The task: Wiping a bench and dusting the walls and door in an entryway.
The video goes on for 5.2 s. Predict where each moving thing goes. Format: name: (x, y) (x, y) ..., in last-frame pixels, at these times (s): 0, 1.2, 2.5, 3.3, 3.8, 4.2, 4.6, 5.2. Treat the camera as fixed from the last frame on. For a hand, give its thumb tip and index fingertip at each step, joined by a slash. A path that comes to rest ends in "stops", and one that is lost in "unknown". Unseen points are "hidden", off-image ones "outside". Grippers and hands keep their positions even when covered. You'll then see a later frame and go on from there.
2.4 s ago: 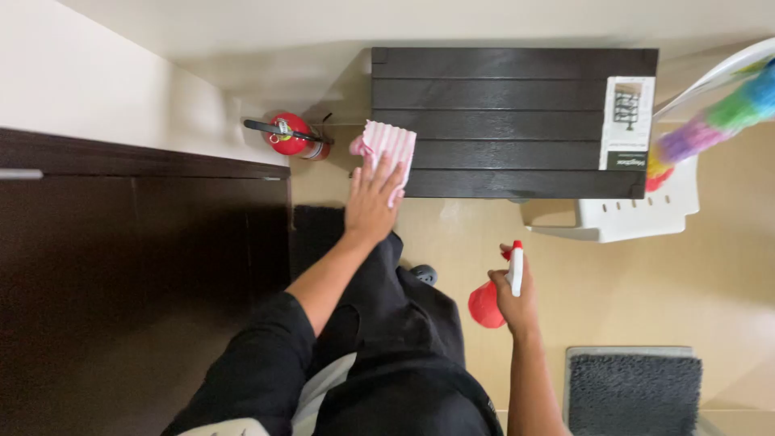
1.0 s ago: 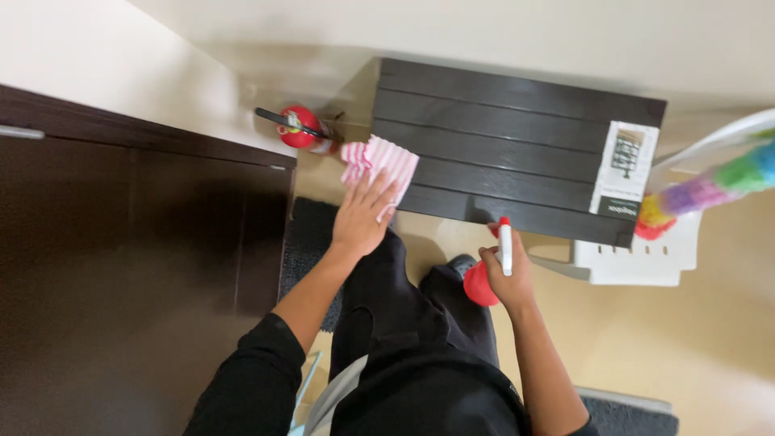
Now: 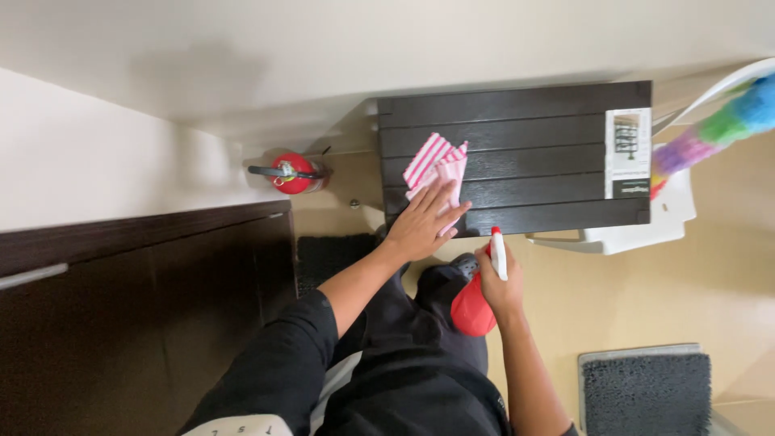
pink and white striped cloth: (437, 172) (547, 150) (417, 137) (421, 137) (488, 186) (383, 148) (548, 193) (441, 167)
red spray bottle with white nozzle: (481, 292) (529, 306) (523, 293) (503, 312) (507, 308) (534, 325) (521, 317) (526, 321)
left hand: (456, 231)/(468, 200) (546, 193)/(565, 163) (433, 174)/(432, 142) (437, 179)/(439, 152) (499, 225)/(511, 202) (406, 183)/(406, 154) (541, 231)/(560, 204) (458, 207)/(457, 171)
right hand: (479, 251)/(482, 253) (539, 273)/(539, 265) (524, 260)/(525, 252) (508, 282)/(510, 274) (513, 282)/(516, 271) (546, 295)/(547, 287) (530, 292)/(530, 281) (536, 295)/(540, 285)

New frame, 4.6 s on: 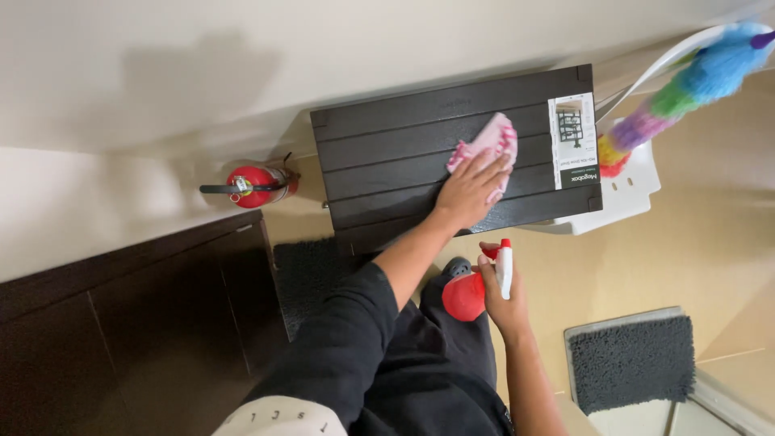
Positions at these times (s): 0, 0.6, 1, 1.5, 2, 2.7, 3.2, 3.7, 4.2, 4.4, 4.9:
pink and white striped cloth: (487, 153) (371, 144) (391, 156) (426, 163) (234, 147) (382, 199) (402, 152) (442, 141) (269, 197) (428, 223) (406, 207)
red spray bottle with white nozzle: (477, 286) (484, 288) (476, 289) (469, 291) (481, 313) (491, 330) (516, 343) (510, 343) (490, 339) (488, 347) (482, 343)
left hand: (487, 193)/(500, 162) (397, 183)/(390, 146) (417, 200)/(414, 173) (453, 196)/(456, 166) (277, 164)/(261, 134) (413, 249)/(408, 212) (441, 189)/(430, 156) (461, 170)/(464, 143) (308, 216)/(284, 189) (433, 262)/(436, 228) (421, 247)/(427, 213)
right hand: (482, 258)/(481, 247) (489, 261)/(493, 249) (476, 261)/(479, 249) (471, 265)/(472, 251) (479, 285)/(481, 273) (489, 305)/(497, 284) (525, 314)/(529, 299) (513, 317)/(519, 300) (492, 311)/(496, 294) (489, 319)/(492, 299) (478, 314)/(484, 297)

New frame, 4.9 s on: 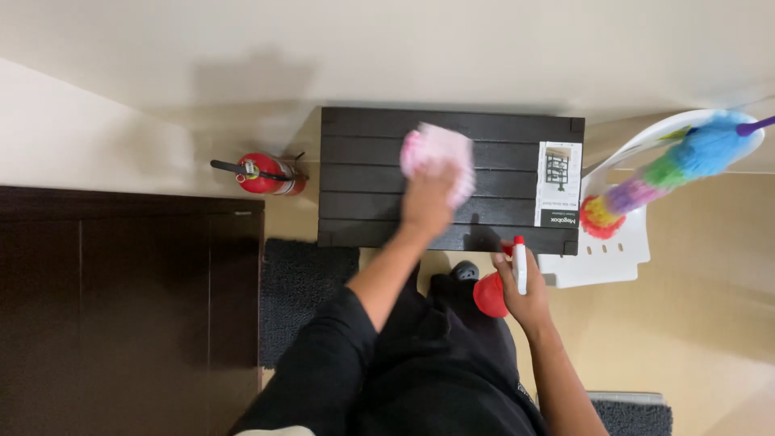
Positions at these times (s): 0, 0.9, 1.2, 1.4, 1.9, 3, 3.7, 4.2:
pink and white striped cloth: (438, 159) (342, 142) (284, 179) (314, 182) (398, 166) (401, 159) (338, 114) (343, 156)
red spray bottle with white nozzle: (499, 286) (500, 307) (455, 285) (430, 275) (509, 294) (498, 281) (473, 267) (495, 290)
left hand: (448, 198)/(457, 166) (365, 166)/(362, 139) (289, 209)/(278, 172) (344, 211)/(334, 182) (425, 199)/(423, 164) (419, 194)/(417, 161) (362, 141)/(358, 110) (353, 190)/(361, 163)
right hand: (498, 257)/(505, 245) (504, 278)/(508, 267) (444, 259)/(452, 244) (411, 250)/(414, 240) (514, 240)/(515, 244) (507, 235)/(506, 231) (471, 236)/(483, 221) (499, 270)/(518, 256)

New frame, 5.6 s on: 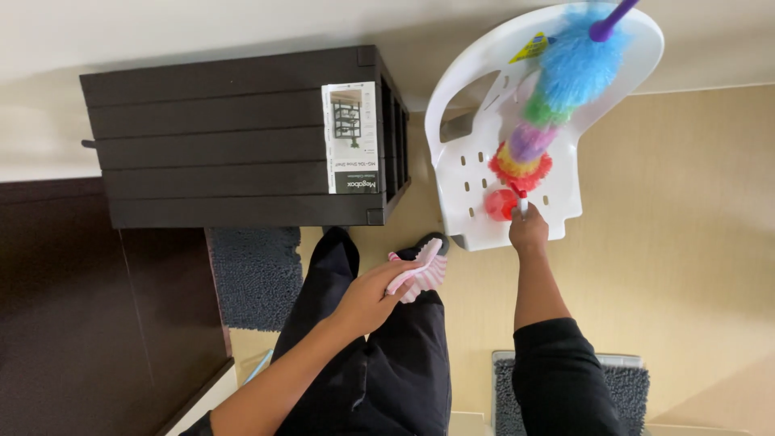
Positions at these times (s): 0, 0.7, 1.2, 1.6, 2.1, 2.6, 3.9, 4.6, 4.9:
pink and white striped cloth: (418, 271) (483, 320) outside outside outside outside outside outside outside
red spray bottle with white nozzle: (505, 203) (554, 230) stops
left hand: (411, 282)/(416, 263) (480, 308)/(491, 301) outside outside outside outside outside outside outside
right hand: (513, 208)/(523, 203) (556, 294)/(518, 271) outside outside outside outside outside outside outside

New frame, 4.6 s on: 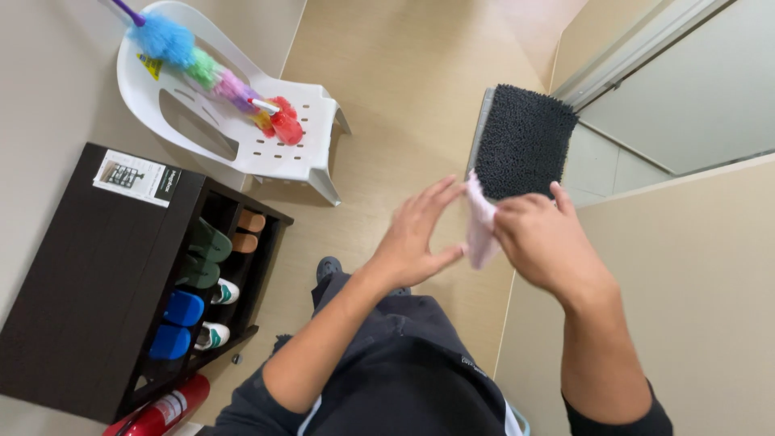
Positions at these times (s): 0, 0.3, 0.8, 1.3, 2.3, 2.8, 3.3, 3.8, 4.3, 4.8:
pink and white striped cloth: (480, 223) (454, 283) (475, 240) (490, 189) (413, 157) (414, 169) (426, 164) (421, 210) (396, 207) (320, 212)
left hand: (459, 238)/(449, 184) (469, 277)/(489, 245) (438, 231)/(439, 208) (404, 160)/(405, 146) (398, 163)/(399, 151) (400, 163)/(403, 153) (417, 174)/(427, 162) (422, 187)/(429, 173) (371, 187)/(376, 176) (272, 197)/(264, 177)
right hand: (500, 231)/(498, 228) (485, 267)/(494, 272) (512, 264)/(509, 258) (574, 182)/(590, 170) (432, 169)/(422, 142) (427, 181)/(418, 150) (433, 179)/(441, 167) (429, 179)/(442, 172) (436, 216)/(438, 200) (362, 192)/(357, 186)

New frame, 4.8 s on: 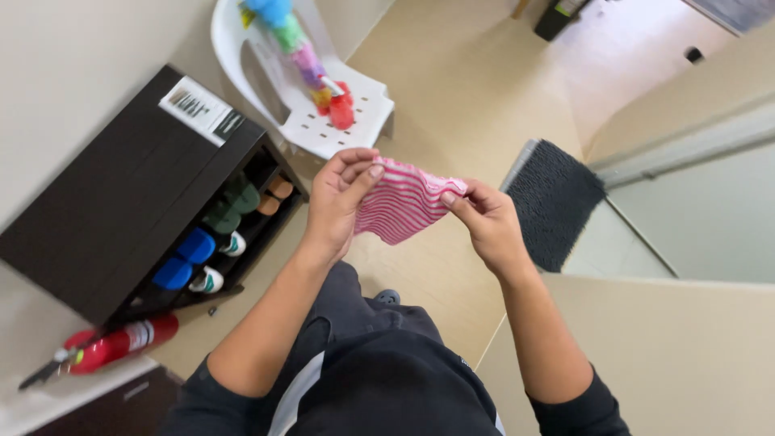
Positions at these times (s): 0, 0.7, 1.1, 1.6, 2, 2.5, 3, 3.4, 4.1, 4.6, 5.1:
pink and white striped cloth: (406, 200) (228, 228) (166, 163) (177, 115) (193, 136) (190, 147) (183, 145) (166, 142) (165, 161) (165, 193) (152, 228)
left hand: (376, 171)/(375, 152) (218, 232)/(213, 228) (143, 156)/(139, 155) (190, 151)/(179, 149) (184, 151)/(177, 156) (177, 148)/(181, 156) (178, 148)/(167, 149) (186, 150)/(174, 137) (185, 167)/(165, 145) (219, 176)/(184, 154) (266, 192)/(224, 174)
right hand: (447, 197)/(441, 192) (258, 186)/(264, 185) (167, 94)/(176, 114) (218, 119)/(222, 107) (207, 117)/(224, 112) (199, 113)/(205, 118) (208, 127)/(219, 111) (198, 129)/(186, 109) (212, 150)/(209, 120) (334, 154)/(331, 141) outside

